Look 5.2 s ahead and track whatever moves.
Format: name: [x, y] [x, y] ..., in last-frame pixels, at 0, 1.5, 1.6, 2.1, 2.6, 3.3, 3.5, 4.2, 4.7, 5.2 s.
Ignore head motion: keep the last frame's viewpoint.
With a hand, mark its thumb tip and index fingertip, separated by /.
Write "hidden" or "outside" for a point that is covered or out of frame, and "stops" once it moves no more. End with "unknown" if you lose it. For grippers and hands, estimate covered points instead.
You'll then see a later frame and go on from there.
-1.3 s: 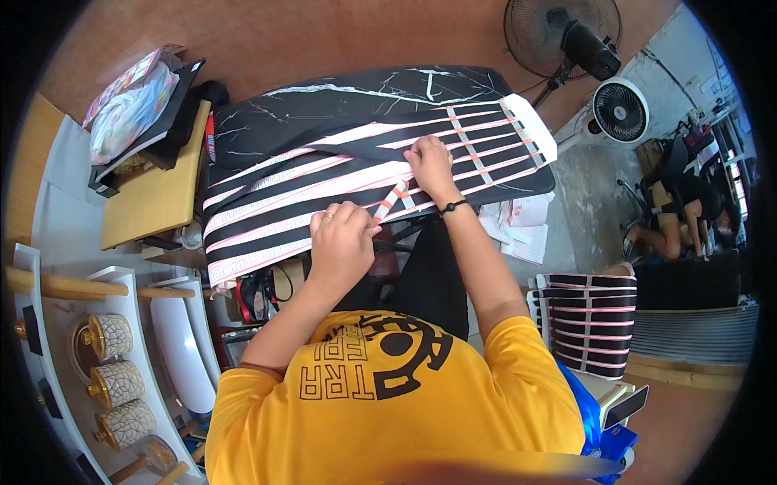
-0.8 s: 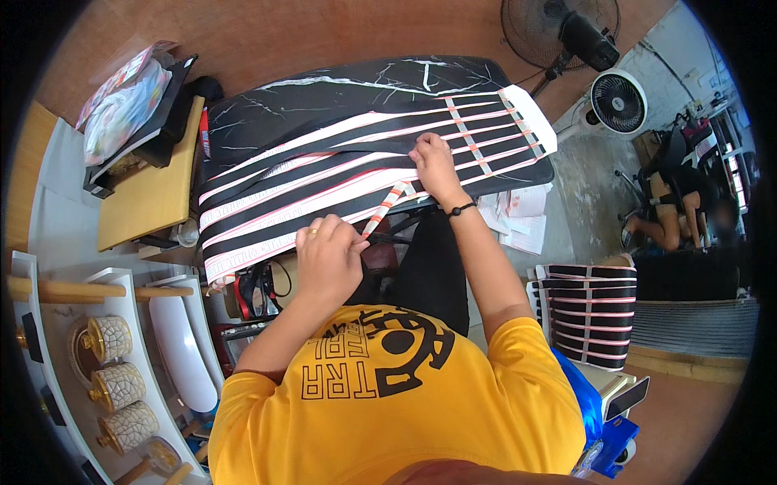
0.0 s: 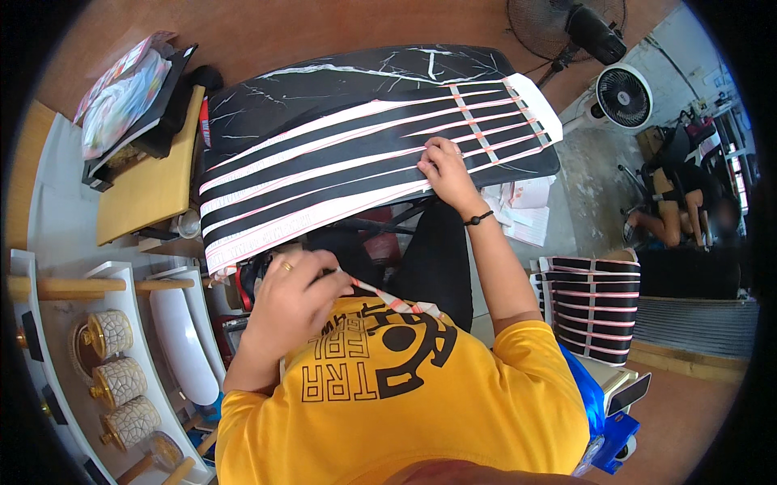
pink printed transfer paper sheet: [358, 167] [358, 167] [358, 167] [358, 167] [358, 167] [358, 167] [305, 182] [271, 199] [324, 166] [337, 169]
bunch of black lanyard straps: [352, 164] [352, 164] [352, 164] [352, 164] [352, 164] [352, 164] [303, 176] [262, 192] [320, 157] [344, 160]
red-striped tape strip: [395, 302] [321, 446] [321, 445] [337, 434] [332, 432] hidden hidden hidden hidden hidden
left hand: [339, 290]/[344, 280] [327, 450]/[331, 449] [328, 448]/[332, 447] [330, 446]/[335, 447] [327, 445]/[332, 448] [218, 337]/[219, 336] [206, 267]/[237, 250] [144, 279]/[146, 268] [158, 277]/[156, 284] [407, 120]/[400, 98]
right hand: [420, 166]/[425, 162] [469, 111]/[463, 107] [469, 111]/[462, 108] [463, 114]/[455, 111] [462, 118]/[454, 117] [470, 139]/[469, 134] [465, 161]/[466, 149] [461, 162]/[461, 155] [407, 184]/[406, 169] [430, 102]/[432, 94]

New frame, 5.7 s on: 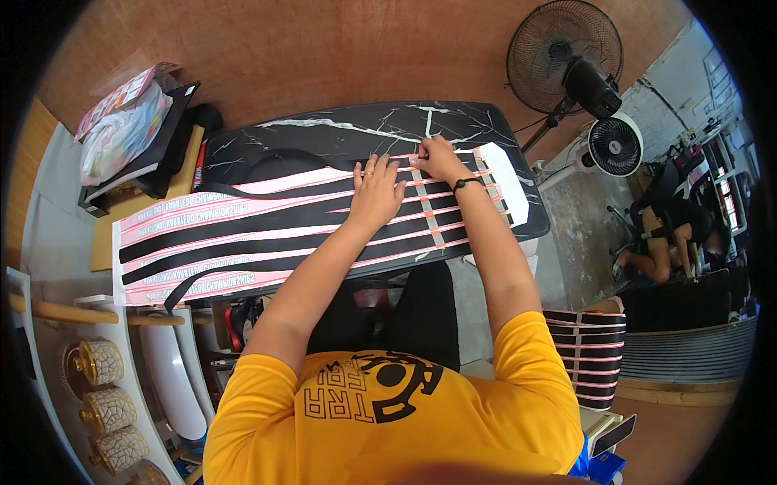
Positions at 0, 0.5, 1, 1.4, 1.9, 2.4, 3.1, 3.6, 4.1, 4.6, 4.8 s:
left hand: [402, 185]/[395, 163] [417, 155]/[407, 154] [411, 156]/[408, 155] [416, 146]/[413, 147] [415, 163]/[415, 157] [414, 157]/[413, 152] [411, 158]/[411, 153] [411, 170]/[409, 161] [405, 186]/[402, 183] [408, 211]/[404, 208] [406, 232]/[403, 227]
right hand: [414, 163]/[423, 156] [411, 161]/[420, 157] [410, 162]/[416, 160] [423, 165]/[423, 160] [421, 164]/[421, 156] [421, 158]/[421, 155] [420, 159]/[421, 156] [419, 155]/[421, 154] [418, 168]/[422, 165] [428, 177]/[429, 177] [429, 173]/[430, 174]

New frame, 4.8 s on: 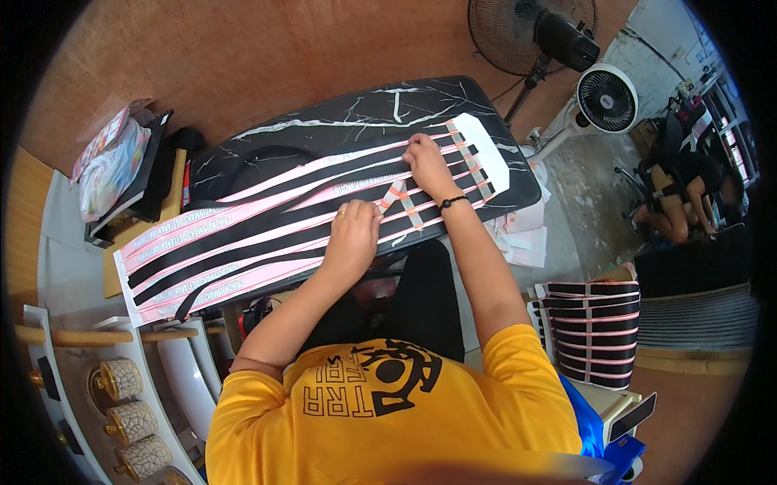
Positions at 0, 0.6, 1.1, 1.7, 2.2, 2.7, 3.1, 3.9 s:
red-striped tape strip: [399, 192] [400, 201] [398, 208] [398, 218] [406, 264] [419, 237] stops
red-striped tape strip: [470, 160] [470, 160] [470, 160] [470, 160] [470, 160] [470, 160] [470, 160] [456, 123]
left hand: [380, 218]/[376, 214] [383, 241]/[378, 238] [365, 243]/[359, 242] [360, 261]/[354, 259] [380, 329]/[381, 323] [365, 248]/[348, 211] [407, 186]/[398, 154] [436, 128]/[439, 116]
right hand: [405, 155]/[407, 155] [409, 171]/[414, 168] [418, 187]/[420, 185] [428, 206]/[424, 199] [427, 207]/[428, 197] [432, 199]/[432, 191] [472, 150]/[473, 138] [448, 133]/[454, 126]

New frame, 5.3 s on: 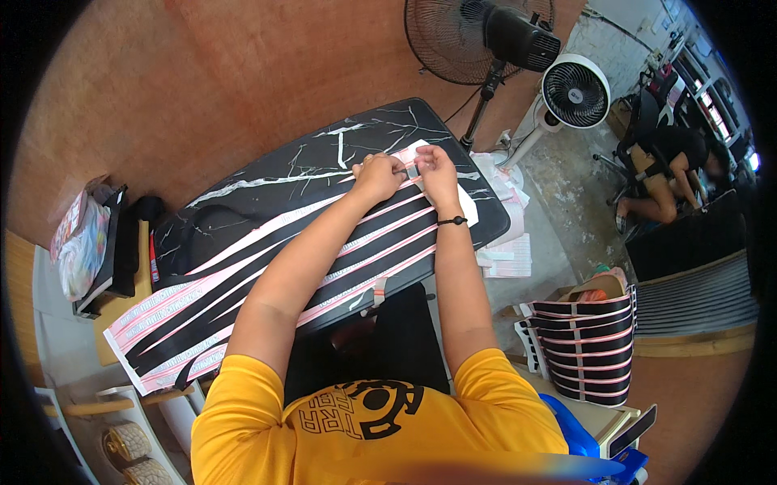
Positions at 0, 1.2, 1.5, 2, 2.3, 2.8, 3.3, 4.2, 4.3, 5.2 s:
pink printed transfer paper sheet: [310, 261] [310, 261] [283, 272] [285, 270] [291, 275] [287, 294] [284, 298] [276, 324] [275, 326] [260, 331]
bunch of black lanyard straps: [303, 255] [303, 255] [288, 262] [294, 261] [294, 261] [294, 261] [294, 261] [294, 261] [294, 261] [287, 256]
red-striped tape strip: [415, 177] [413, 177] [422, 172] [433, 192] [439, 194] [449, 203] [433, 222] [446, 246] stops
left hand: [405, 177]/[398, 172] [404, 175]/[399, 170] [402, 174]/[399, 162] [429, 205]/[423, 178] [443, 227]/[439, 199] [433, 234]/[436, 209] [436, 234]/[442, 217] [431, 229]/[426, 221] [431, 227]/[426, 220] [431, 214]/[427, 214]
right hand: [420, 163]/[417, 150] [419, 173]/[423, 172] [429, 166]/[432, 163] [431, 162]/[432, 155] [436, 161]/[429, 154] [457, 153]/[441, 149] [447, 190]/[451, 191] [459, 206]/[454, 205] [459, 206]/[454, 205] [475, 212]/[476, 203]

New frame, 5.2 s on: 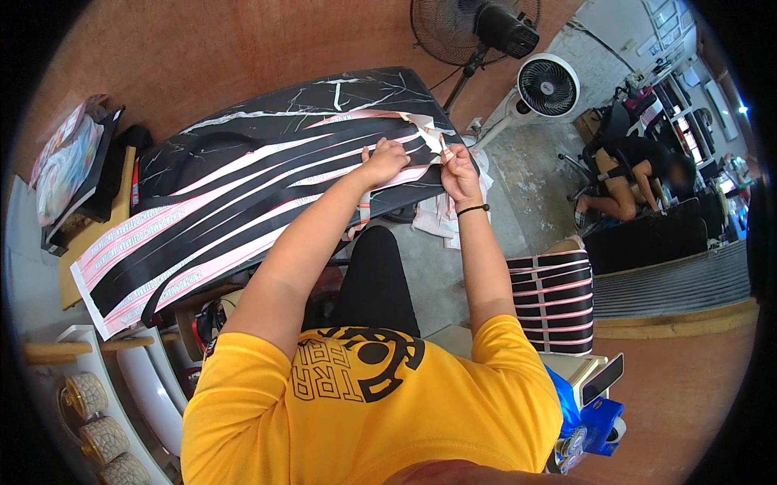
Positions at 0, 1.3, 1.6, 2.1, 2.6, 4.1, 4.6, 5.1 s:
pink printed transfer paper sheet: [267, 200] [257, 200] [256, 202] [278, 188] [289, 189] [377, 199] stops
bunch of black lanyard straps: [267, 194] [251, 193] [250, 189] [229, 159] [140, 146] [290, 50] outside [598, 371]
left hand: [409, 162]/[404, 163] [377, 168]/[357, 134] [372, 159]/[361, 140] [294, 72]/[304, 64] unknown
right hand: [450, 159]/[451, 152] [442, 152]/[447, 146] [426, 154]/[436, 143] [437, 147]/[442, 132] [459, 105]/[470, 96] unknown

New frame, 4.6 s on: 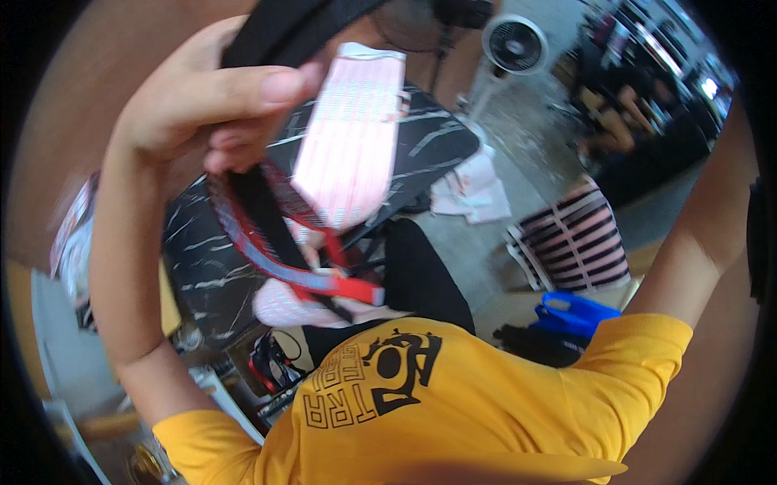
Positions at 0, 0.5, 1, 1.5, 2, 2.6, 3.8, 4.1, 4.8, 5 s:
pink printed transfer paper sheet: [344, 182] [344, 182] [344, 182] [344, 182] [344, 182] [384, 196] [363, 160] [366, 146] [360, 148] [342, 186]
bunch of black lanyard straps: [297, 24] [621, 255] [597, 377] [573, 367] [613, 380] stops
left hand: [312, 78]/[321, 82] [533, 292]/[545, 236] [497, 321]/[510, 312] [445, 292]/[457, 285] [473, 262]/[471, 255] [364, 270]/[390, 257] [322, 195]/[311, 190] [343, 230]/[331, 192] [318, 249]/[320, 210] [318, 249]/[292, 202]

